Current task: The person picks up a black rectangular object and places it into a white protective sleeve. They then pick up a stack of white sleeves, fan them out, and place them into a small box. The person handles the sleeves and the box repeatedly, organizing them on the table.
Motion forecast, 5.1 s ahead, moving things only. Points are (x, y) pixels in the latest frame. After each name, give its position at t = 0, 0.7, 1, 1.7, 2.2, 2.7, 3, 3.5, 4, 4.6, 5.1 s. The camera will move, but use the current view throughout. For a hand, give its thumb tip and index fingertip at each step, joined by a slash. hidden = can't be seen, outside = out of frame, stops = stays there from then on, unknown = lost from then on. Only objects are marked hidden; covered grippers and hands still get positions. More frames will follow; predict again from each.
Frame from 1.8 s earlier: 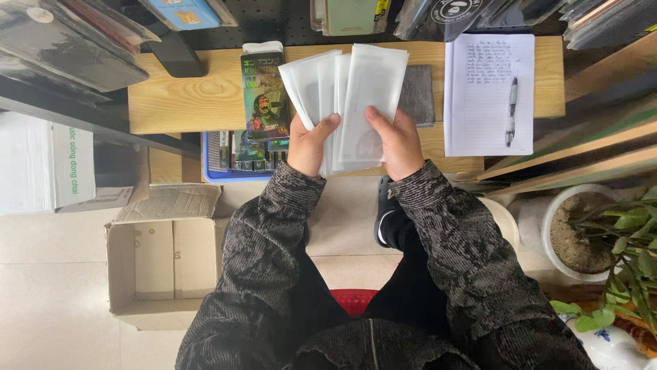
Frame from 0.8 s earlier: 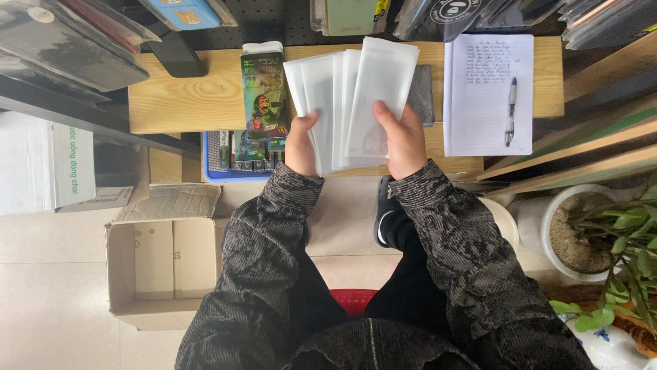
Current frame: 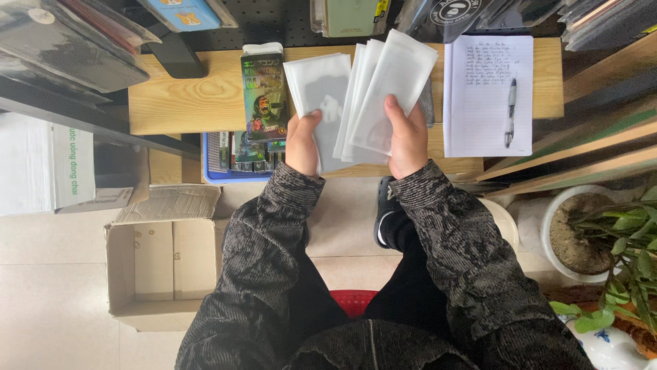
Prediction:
stack of white sleeves: (357, 101) (356, 102) (365, 98) (358, 103) (361, 103) (357, 97) (348, 94) (344, 92) (344, 94) (330, 100) (363, 102)
left hand: (318, 118)/(322, 106) (317, 113)/(320, 102) (313, 116)/(313, 110) (323, 109)/(327, 106) (335, 108)/(332, 91) (348, 119)/(334, 104) (340, 114)/(330, 90) (337, 113)/(323, 84) (340, 116)/(329, 91) (364, 113)/(308, 78) (266, 106)/(233, 89)
right hand: (389, 96)/(387, 93) (385, 97)/(388, 93) (396, 90)/(400, 84) (382, 98)/(388, 88) (376, 99)/(385, 87) (360, 113)/(370, 98) (355, 112)/(367, 90) (349, 115)/(367, 87) (345, 115)/(359, 94) (340, 131)/(353, 130) (352, 125)/(364, 127)

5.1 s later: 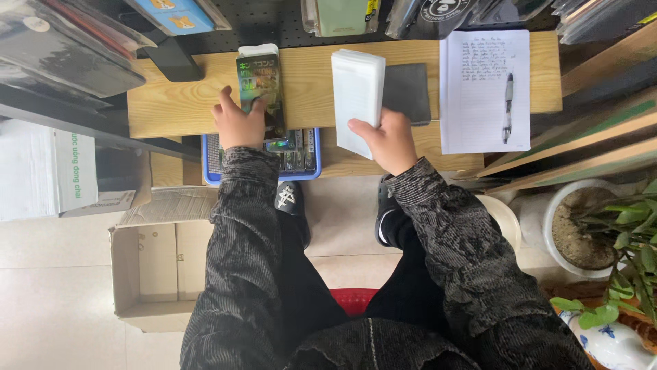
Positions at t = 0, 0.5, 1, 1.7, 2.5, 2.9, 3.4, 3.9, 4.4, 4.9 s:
stack of white sleeves: (357, 101) (367, 91) (362, 96) (394, 70) (405, 70) (407, 82) (386, 80) (365, 108) (360, 114) (349, 110)
holographic screen protector box: (262, 94) (299, 107) (322, 119) (323, 132) (337, 140) (336, 150) (336, 148) (332, 122) (347, 114) (350, 112)
left hand: (263, 107)/(229, 91) (297, 135)/(275, 120) (323, 151)/(309, 128) (311, 134)/(315, 96) (333, 142)/(328, 119) (334, 143)/(329, 109) (339, 140)/(329, 102) (336, 133)/(331, 102) (339, 127)/(333, 103) (340, 127)/(331, 100)
right hand: (347, 124)/(359, 126) (355, 111)/(361, 112) (350, 114)/(354, 113) (380, 101)/(377, 83) (386, 107)/(397, 67) (377, 112)/(389, 70) (366, 122)/(372, 90) (347, 129)/(367, 78) (347, 124)/(356, 107) (350, 122)/(359, 102)

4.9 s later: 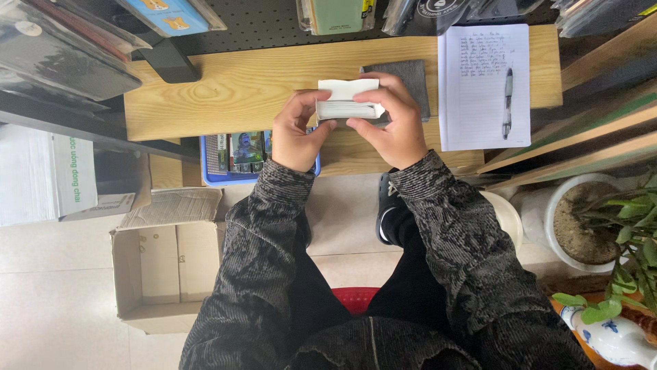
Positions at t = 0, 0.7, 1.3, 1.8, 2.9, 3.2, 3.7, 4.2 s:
holographic screen protector box: (347, 111) (344, 104) (344, 105) (340, 102) (341, 105) (342, 106) (341, 140) (312, 125)
left hand: (338, 126)/(328, 99) (333, 122)/(318, 94) (335, 126)/(323, 98) (324, 111)/(326, 96) (329, 110)/(328, 102) (335, 116)/(329, 104) (329, 109)/(328, 97) (287, 92)/(287, 84)
right hand: (348, 121)/(356, 100) (351, 117)/(350, 96) (347, 121)/(352, 105) (348, 114)/(355, 99) (363, 105)/(356, 92) (360, 107)/(353, 92) (359, 110)/(356, 94) (323, 160)/(333, 142)

